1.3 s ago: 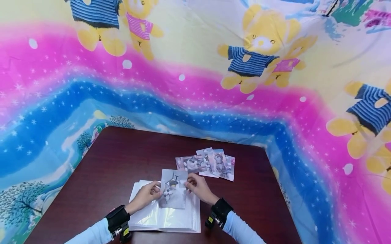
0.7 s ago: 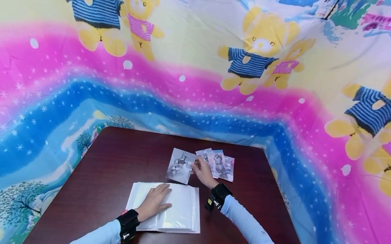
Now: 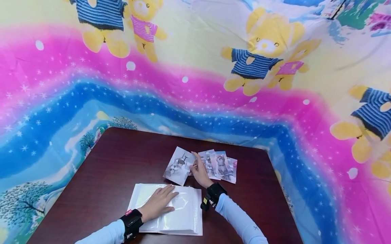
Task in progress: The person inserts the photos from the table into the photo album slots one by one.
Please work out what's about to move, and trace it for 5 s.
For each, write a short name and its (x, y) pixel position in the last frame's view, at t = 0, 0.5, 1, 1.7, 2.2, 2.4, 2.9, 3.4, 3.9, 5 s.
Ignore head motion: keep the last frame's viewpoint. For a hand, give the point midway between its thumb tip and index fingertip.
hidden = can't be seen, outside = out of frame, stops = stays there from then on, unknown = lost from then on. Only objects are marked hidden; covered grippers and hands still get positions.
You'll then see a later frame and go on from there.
pale grey cat photo: (180, 166) (184, 166) (183, 170) (186, 165) (188, 165) (185, 167) (190, 165) (185, 166) (184, 171) (183, 172)
right hand: (191, 160) (197, 161) (196, 164) (199, 162) (200, 162) (198, 163) (202, 162) (198, 163) (197, 165) (194, 164)

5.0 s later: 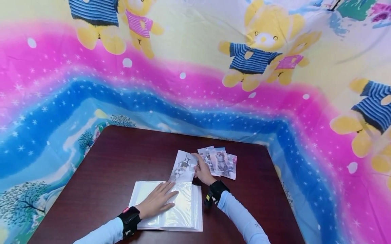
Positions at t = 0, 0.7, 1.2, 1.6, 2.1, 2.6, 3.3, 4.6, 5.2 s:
pale grey cat photo: (183, 169) (181, 172) (180, 177) (179, 185) (178, 189) (178, 196) (178, 197) (177, 200) (170, 199)
right hand: (193, 161) (189, 160) (187, 164) (186, 170) (183, 176) (183, 182) (182, 182) (182, 180) (174, 179)

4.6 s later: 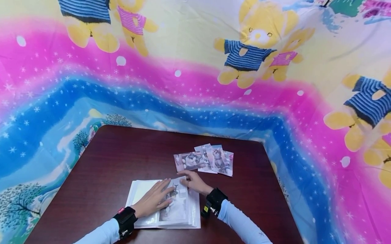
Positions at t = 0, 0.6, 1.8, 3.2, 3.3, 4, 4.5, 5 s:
left hand: (173, 195) (166, 184) (142, 183) (176, 204) (176, 204) (175, 203) (174, 200) (169, 184)
right hand: (179, 178) (171, 177) (163, 214) (202, 163) (202, 163) (201, 163) (204, 160) (203, 155)

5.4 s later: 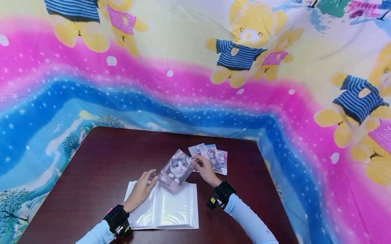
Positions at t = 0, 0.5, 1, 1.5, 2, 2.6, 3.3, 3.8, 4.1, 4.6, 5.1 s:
pink photo of grey-and-white cat: (176, 171) (173, 189) (171, 177) (175, 171) (176, 163) (176, 162) (179, 166) (178, 169) (176, 171) (175, 170) (174, 176)
left hand: (157, 175) (163, 192) (161, 181) (160, 180) (167, 193) (171, 196) (170, 196) (170, 196) (170, 195) (171, 212) (173, 218)
right hand: (192, 161) (184, 172) (182, 178) (184, 176) (185, 167) (183, 167) (189, 172) (187, 174) (184, 168) (184, 155) (181, 161)

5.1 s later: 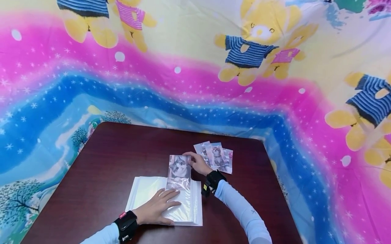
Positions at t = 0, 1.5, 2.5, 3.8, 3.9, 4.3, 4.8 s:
pink photo of grey-and-white cat: (179, 173) (178, 197) (176, 197) hidden hidden hidden hidden
left hand: (177, 215) (178, 215) (178, 200) (144, 186) (144, 186) (145, 187) (149, 188)
right hand: (186, 158) (185, 177) (184, 173) (169, 206) (171, 205) (176, 204) (180, 204)

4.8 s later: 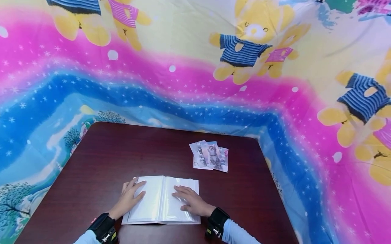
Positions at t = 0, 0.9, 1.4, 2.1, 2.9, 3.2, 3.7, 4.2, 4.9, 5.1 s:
pastel photo of sitting kitten: (211, 153) (211, 153) (211, 153) (212, 154) (211, 151) (201, 162) (186, 177) (180, 182) (191, 168) (192, 163)
left hand: (145, 188) (158, 192) (174, 208) (174, 210) (174, 191) (173, 180) (173, 179) (168, 184) (174, 193) (178, 194)
right hand: (176, 203) (193, 179) (219, 160) (220, 160) (216, 162) (208, 172) (195, 189) (190, 182) (204, 161) (205, 158)

